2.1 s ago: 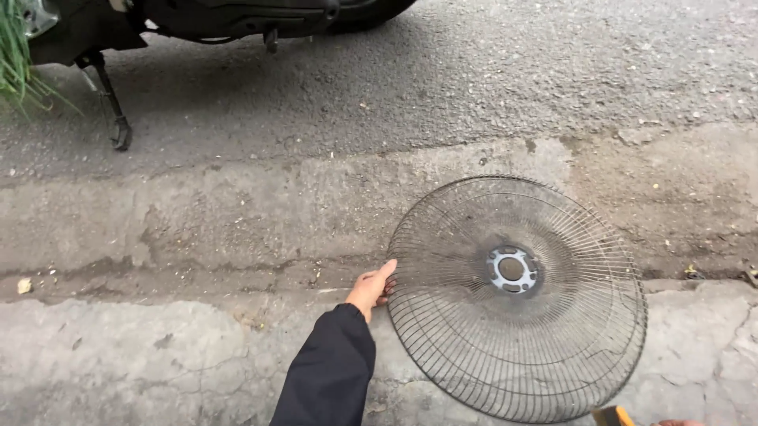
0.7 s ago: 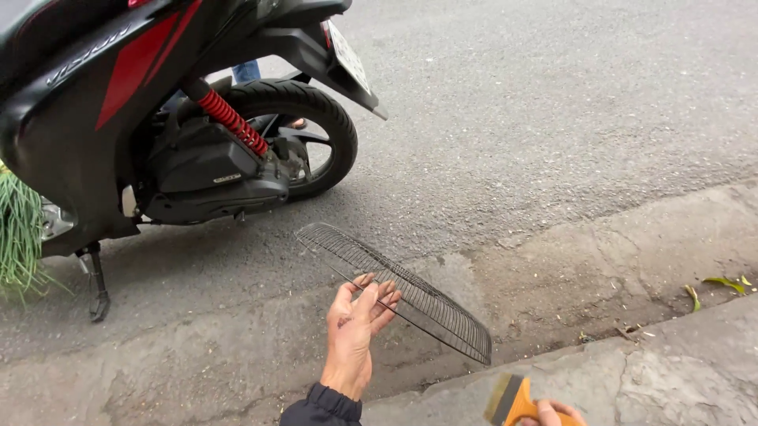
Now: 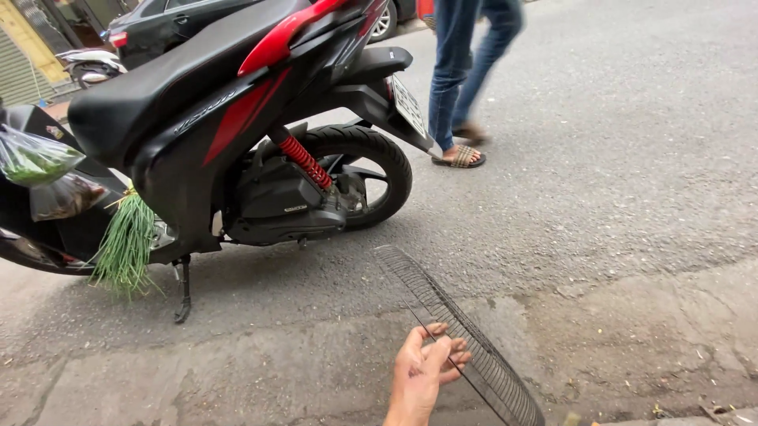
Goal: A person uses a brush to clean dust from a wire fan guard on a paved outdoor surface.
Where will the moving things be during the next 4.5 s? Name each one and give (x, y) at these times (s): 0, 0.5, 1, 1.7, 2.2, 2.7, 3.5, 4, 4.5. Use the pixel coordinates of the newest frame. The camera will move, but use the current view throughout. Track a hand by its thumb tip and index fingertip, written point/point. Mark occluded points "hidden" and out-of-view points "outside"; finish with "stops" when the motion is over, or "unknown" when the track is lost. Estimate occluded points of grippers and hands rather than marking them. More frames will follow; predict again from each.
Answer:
round black wire fan guard with open hub: (464, 341) (453, 357) (470, 377) (464, 390) (430, 381) (415, 357) (426, 358) (437, 354) (441, 351)
orange-handled paintbrush: (559, 410) (543, 345) (572, 423) (557, 377) (492, 379) (433, 374) (448, 348) (479, 343) (454, 344)
left hand: (443, 335)/(445, 330) (445, 325)/(450, 302) (467, 339)/(479, 328) (466, 349)/(478, 343) (411, 321)/(416, 329) (389, 279)/(392, 282) (408, 277)/(413, 281) (440, 277)/(442, 280) (448, 278)/(449, 279)

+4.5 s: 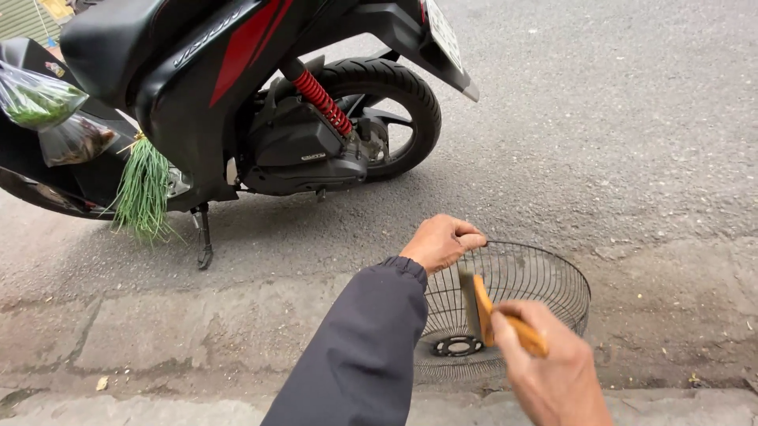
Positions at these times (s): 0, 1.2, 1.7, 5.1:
round black wire fan guard with open hub: (474, 319) (463, 321) (410, 320) (473, 381)
orange-handled paintbrush: (493, 317) (507, 323) (579, 393) hidden
left hand: (486, 242)/(485, 243) (452, 236)/(451, 244) (356, 256)/(358, 278) (568, 388)/(569, 383)
right hand: (500, 326)/(496, 321) (515, 350)/(515, 336) (589, 390)/(583, 393) unknown

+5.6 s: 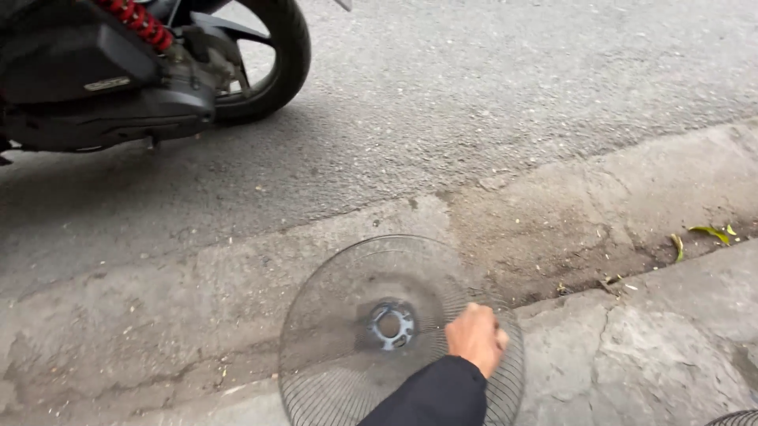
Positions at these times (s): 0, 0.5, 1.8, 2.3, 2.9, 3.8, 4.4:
round black wire fan guard with open hub: (399, 346) (422, 353) (418, 355) (415, 355) (419, 354) (436, 339) (434, 337)
orange-handled paintbrush: hidden (555, 389) (447, 315) (491, 346) (426, 423) (467, 422) outside
left hand: (494, 331)/(487, 338) outside outside/(337, 400) outside/(330, 400) outside/(326, 402) outside/(355, 379) outside/(353, 382)

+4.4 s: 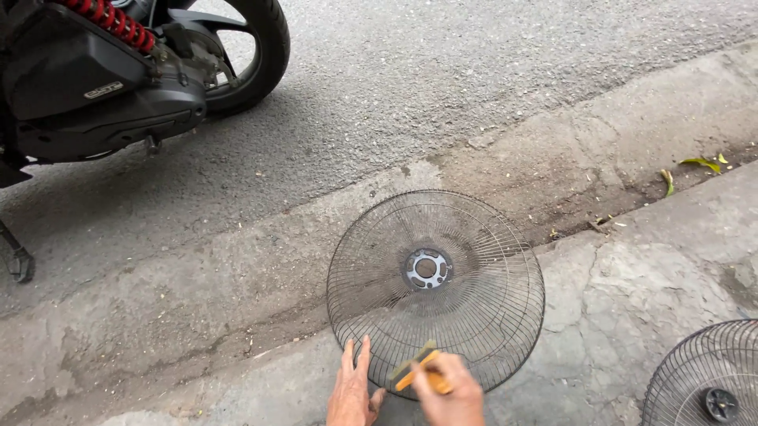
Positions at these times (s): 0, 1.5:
orange-handled paintbrush: (423, 372) (386, 363)
left hand: (380, 392)/(365, 337) (345, 373)/(343, 326)
right hand: (426, 365)/(430, 368) (391, 380)/(384, 362)

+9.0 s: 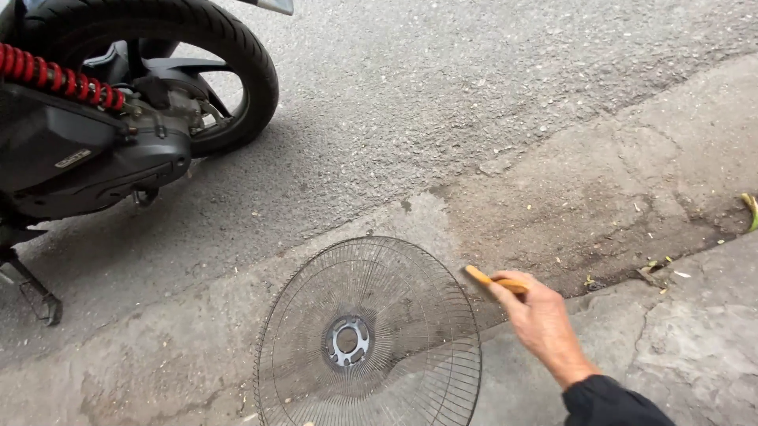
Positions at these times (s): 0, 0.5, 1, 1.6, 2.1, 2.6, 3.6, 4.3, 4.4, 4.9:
round black wire fan guard with open hub: hidden (365, 353) (367, 355) (388, 352) (401, 342) (399, 345) (409, 338) (411, 338) (411, 337) (402, 340)
orange-handled paintbrush: (489, 282) (535, 354) (513, 405) outside outside outside outside outside outside outside
right hand: (484, 303)/(480, 300) (532, 355)/(530, 350) unknown

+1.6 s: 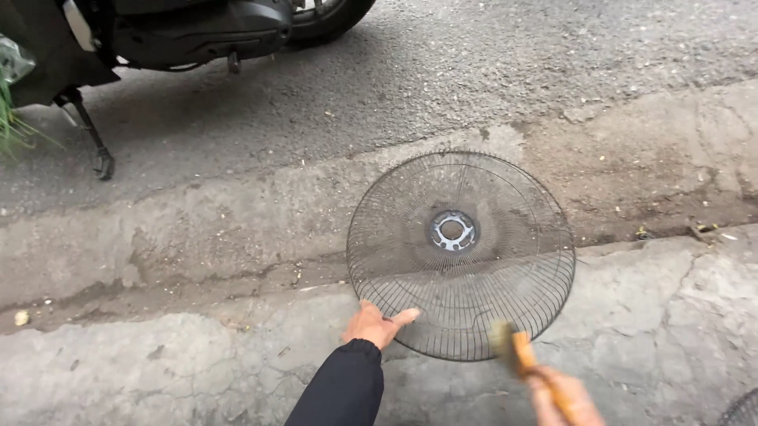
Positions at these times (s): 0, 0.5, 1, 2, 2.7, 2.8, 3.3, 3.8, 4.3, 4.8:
round black wire fan guard with open hub: (459, 252) (471, 247) (472, 247) stops
orange-handled paintbrush: (527, 360) (530, 354) (454, 370) (436, 331) (460, 373) (473, 349) (488, 355) (472, 359) (457, 319) (403, 347)
left hand: (419, 308)/(361, 300) (420, 303)/(374, 299) (387, 302)/(382, 305) (374, 279)/(403, 265) (385, 289)/(401, 269) (390, 288)/(401, 270) (436, 307)/(399, 265) (388, 294)/(404, 274) (376, 287)/(395, 250) (368, 275)/(394, 249)
right hand: (528, 389)/(524, 370) (523, 377)/(522, 365) (457, 390)/(452, 386) (435, 391)/(426, 351) (463, 388)/(459, 386) (476, 373)/(472, 359) (491, 372)/(490, 362) (473, 372)/(472, 366) (460, 328)/(457, 321) (406, 345)/(401, 336)

